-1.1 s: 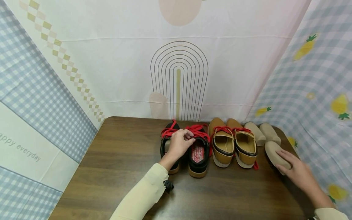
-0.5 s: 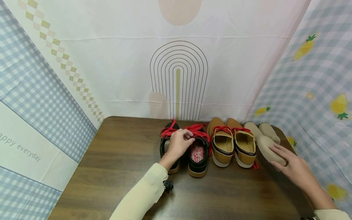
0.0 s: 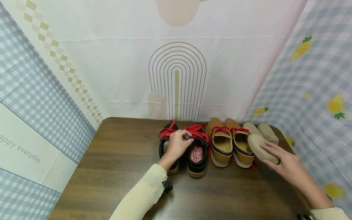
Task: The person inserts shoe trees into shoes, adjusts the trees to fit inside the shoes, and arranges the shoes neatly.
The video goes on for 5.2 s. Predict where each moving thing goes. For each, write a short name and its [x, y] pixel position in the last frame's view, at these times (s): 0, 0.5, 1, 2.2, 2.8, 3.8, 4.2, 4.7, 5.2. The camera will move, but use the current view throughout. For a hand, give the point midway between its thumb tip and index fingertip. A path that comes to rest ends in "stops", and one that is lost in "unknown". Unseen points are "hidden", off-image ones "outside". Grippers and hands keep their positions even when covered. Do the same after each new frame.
beige foam shoe tree: [262, 149] [254, 150] [247, 150] [227, 152] [217, 155] [204, 158] [201, 155] [200, 152] [197, 151]
right hand: [261, 153] [254, 154] [247, 154] [229, 157] [218, 161] [205, 160] [202, 157] [200, 155] [196, 155]

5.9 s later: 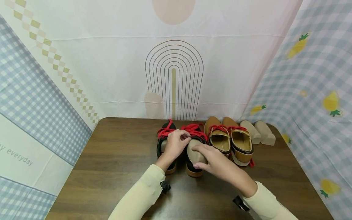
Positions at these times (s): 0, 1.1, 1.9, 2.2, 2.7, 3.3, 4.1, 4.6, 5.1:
right hand: [194, 156] [191, 154] [194, 150] [193, 149] [192, 148] [193, 147] [196, 146] stops

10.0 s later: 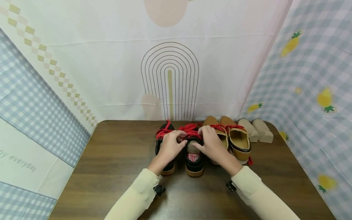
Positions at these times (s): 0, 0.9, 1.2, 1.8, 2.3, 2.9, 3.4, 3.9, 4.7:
beige foam shoe tree: [193, 147] [193, 147] [193, 147] [189, 146] [186, 144] [185, 144] [181, 143] [175, 140] [165, 136]
black shoe with red laces: [164, 149] [164, 149] [166, 149] [166, 149] [167, 147] [165, 147] [162, 146] [157, 144] [147, 141]
black shoe with red laces: [194, 150] [194, 150] [193, 150] [189, 149] [187, 148] [185, 148] [181, 146] [176, 143] [165, 140]
left hand: [188, 137] [160, 143] [161, 146] [161, 146] [161, 146] [160, 144] [156, 143] [150, 140] [140, 136]
right hand: [197, 140] [204, 153] [203, 151] [198, 149] [195, 148] [193, 146] [189, 144] [183, 142] [173, 138]

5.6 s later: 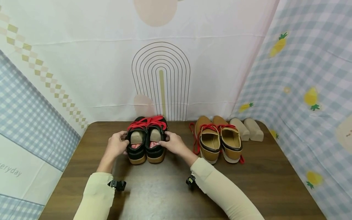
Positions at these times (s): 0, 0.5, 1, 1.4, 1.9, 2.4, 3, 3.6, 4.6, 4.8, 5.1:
tan boat shoe with red laces: [209, 140] [209, 140] [209, 140] [209, 140] [209, 140] [209, 140] [208, 141] [208, 141] [199, 143] [197, 144] [192, 144]
tan boat shoe with red laces: [230, 140] [230, 140] [230, 140] [230, 140] [230, 140] [230, 140] [229, 140] [228, 141] [220, 143] [216, 144] [212, 144]
left hand: [130, 136] [129, 132] [143, 126] [158, 129] [168, 134] [171, 136] [177, 135] [185, 137] [185, 135] [183, 135] [182, 135]
right hand: [163, 136] [170, 135] [186, 134] [200, 135] [218, 136] [220, 137] [220, 136] [219, 137] [211, 140] [207, 140] [202, 140]

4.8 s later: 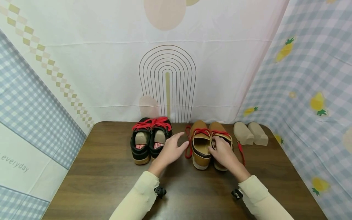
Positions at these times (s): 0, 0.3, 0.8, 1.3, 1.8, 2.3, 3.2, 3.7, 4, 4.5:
tan boat shoe with red laces: [201, 145] [196, 145] [192, 146] [189, 147] [189, 147] [189, 147] [187, 148] stops
tan boat shoe with red laces: [221, 146] [216, 146] [212, 146] stops
right hand: [212, 142] [206, 142] [201, 143] [198, 144] [203, 142] [218, 138] [243, 129] [244, 131] [245, 132] [243, 133]

